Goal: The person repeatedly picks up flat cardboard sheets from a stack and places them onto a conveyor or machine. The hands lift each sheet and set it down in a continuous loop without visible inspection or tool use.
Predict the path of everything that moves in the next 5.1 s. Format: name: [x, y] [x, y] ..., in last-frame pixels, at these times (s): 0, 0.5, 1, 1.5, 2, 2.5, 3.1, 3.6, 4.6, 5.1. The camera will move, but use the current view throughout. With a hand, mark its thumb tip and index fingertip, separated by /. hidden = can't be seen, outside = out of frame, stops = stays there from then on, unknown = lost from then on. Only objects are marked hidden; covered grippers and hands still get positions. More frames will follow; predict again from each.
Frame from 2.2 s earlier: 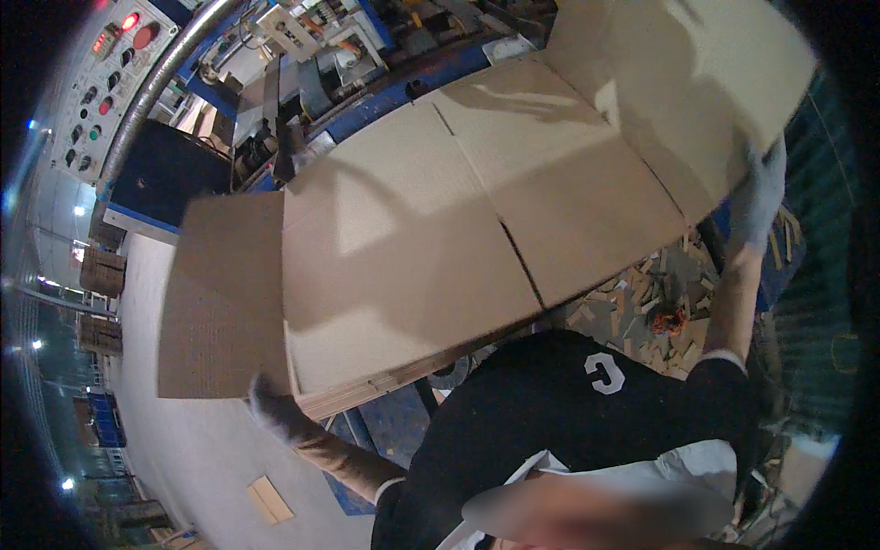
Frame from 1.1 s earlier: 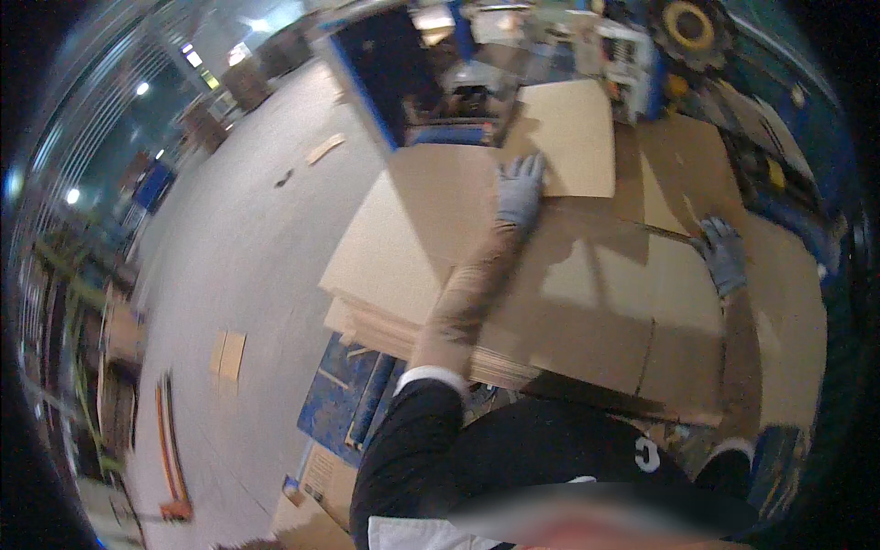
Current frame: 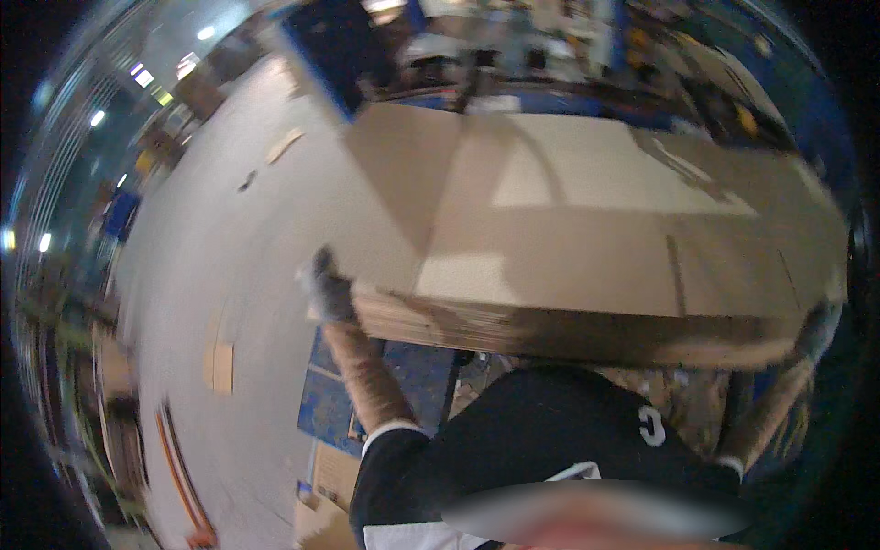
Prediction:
flat brown cardboard sheet: [605, 213] [623, 234] [612, 189] [594, 109] [498, 27] hidden hidden hidden hidden hidden
flat brown cardboard sheet: hidden [388, 198] [388, 198] [388, 198] [388, 198] [559, 215] [575, 228] [611, 215] [568, 91] [568, 91]
left hand: [329, 256]/[324, 241] [469, 300]/[494, 268] [489, 252]/[510, 215] [530, 143]/[511, 108] [369, 248]/[332, 265] [284, 206]/[262, 195] [402, 280]/[394, 247] [487, 289]/[517, 264] [463, 178]/[417, 156] [379, 238]/[351, 247]
right hand: [824, 304]/[828, 288] [704, 367]/[704, 349] [706, 306]/[712, 271] [704, 188]/[709, 171] [780, 295]/[794, 286] [807, 305]/[814, 305] [716, 361]/[722, 339] [676, 337]/[685, 296] [713, 224]/[710, 201] [773, 242]/[780, 220]

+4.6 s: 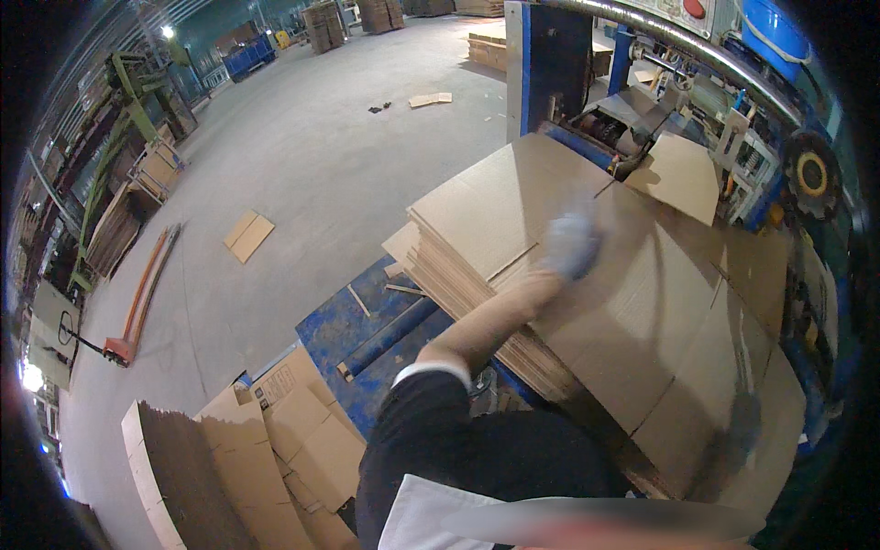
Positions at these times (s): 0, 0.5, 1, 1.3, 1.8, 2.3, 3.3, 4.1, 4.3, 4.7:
flat brown cardboard sheet: [626, 309] [626, 309] [640, 300] [646, 322] [670, 341] [654, 334] [695, 311] [716, 210] [716, 210] hidden
flat brown cardboard sheet: hidden hidden hidden hidden [541, 198] [541, 198] [541, 198] [541, 198] [541, 198] [632, 290]
left hand: [593, 230]/[572, 189] [501, 228]/[468, 218] [462, 226]/[434, 216] [471, 214]/[471, 199] [543, 327]/[579, 325] [566, 217]/[563, 212] [572, 321]/[601, 280] [617, 231]/[593, 190] [494, 227]/[446, 222] [489, 202]/[446, 189]
right hand: [738, 396]/[747, 377] [772, 436]/[787, 422] [744, 485]/[760, 473] [714, 503]/[734, 488] [652, 481]/[668, 459] [746, 424]/[750, 420] [688, 461]/[727, 431] [756, 403]/[765, 397] [756, 447]/[765, 444] [762, 457]/[767, 462]

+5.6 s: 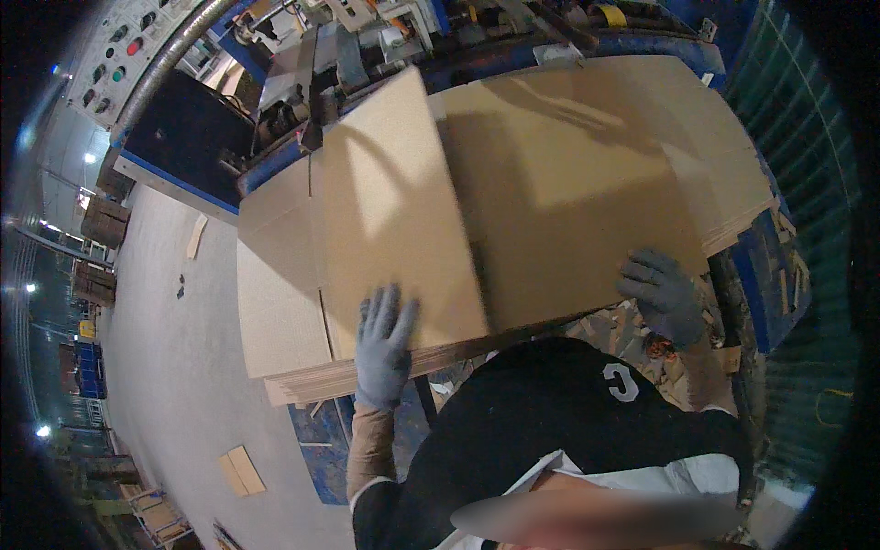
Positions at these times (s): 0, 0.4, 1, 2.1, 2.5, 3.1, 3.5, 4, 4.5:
flat brown cardboard sheet: [502, 213] [480, 164] [435, 92] hidden hidden hidden hidden hidden hidden
flat brown cardboard sheet: [279, 275] [279, 275] [279, 275] [400, 267] [401, 291] [496, 208] [464, 122] [488, 68] [488, 68]
left hand: [393, 339]/[401, 301] [394, 288]/[395, 247] [370, 179]/[328, 154] [204, 307]/[197, 295] [241, 314]/[233, 298] [394, 321]/[407, 284] [371, 216]/[354, 180] [339, 209]/[300, 196] [248, 331]/[236, 357]
right hand: [641, 298]/[633, 285] [615, 236]/[614, 189] [603, 138]/[597, 111] [750, 167]/[763, 164] [774, 178]/[775, 158] [623, 279]/[613, 255] [575, 193]/[570, 145] [573, 143]/[581, 119] [705, 195]/[726, 194]

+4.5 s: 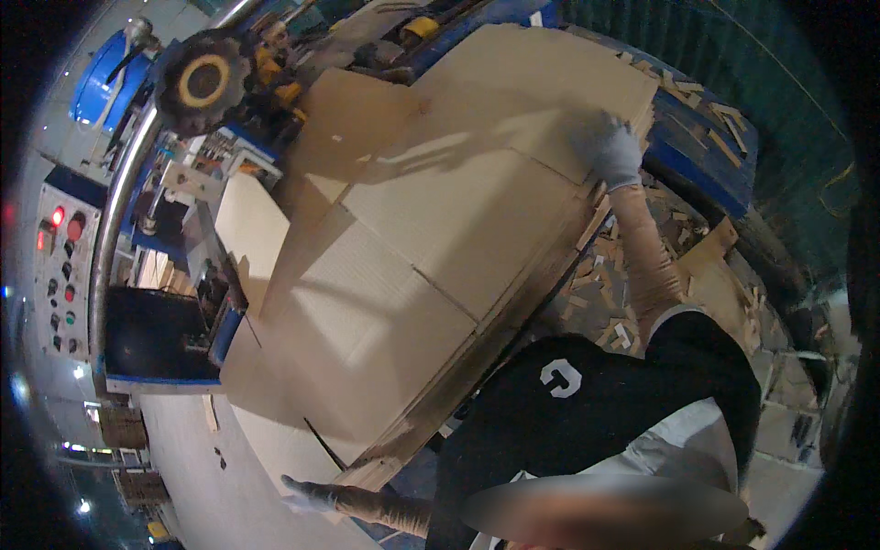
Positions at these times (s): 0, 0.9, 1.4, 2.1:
flat brown cardboard sheet: [426, 254] [400, 281] [346, 253] [260, 214]
left hand: [277, 474]/[282, 497] [384, 429]/[374, 398] [344, 380]/[329, 351] [296, 386]/[275, 415]
right hand: [586, 132]/[606, 114] [565, 260]/[539, 257] [508, 206]/[479, 175] [546, 115]/[541, 91]

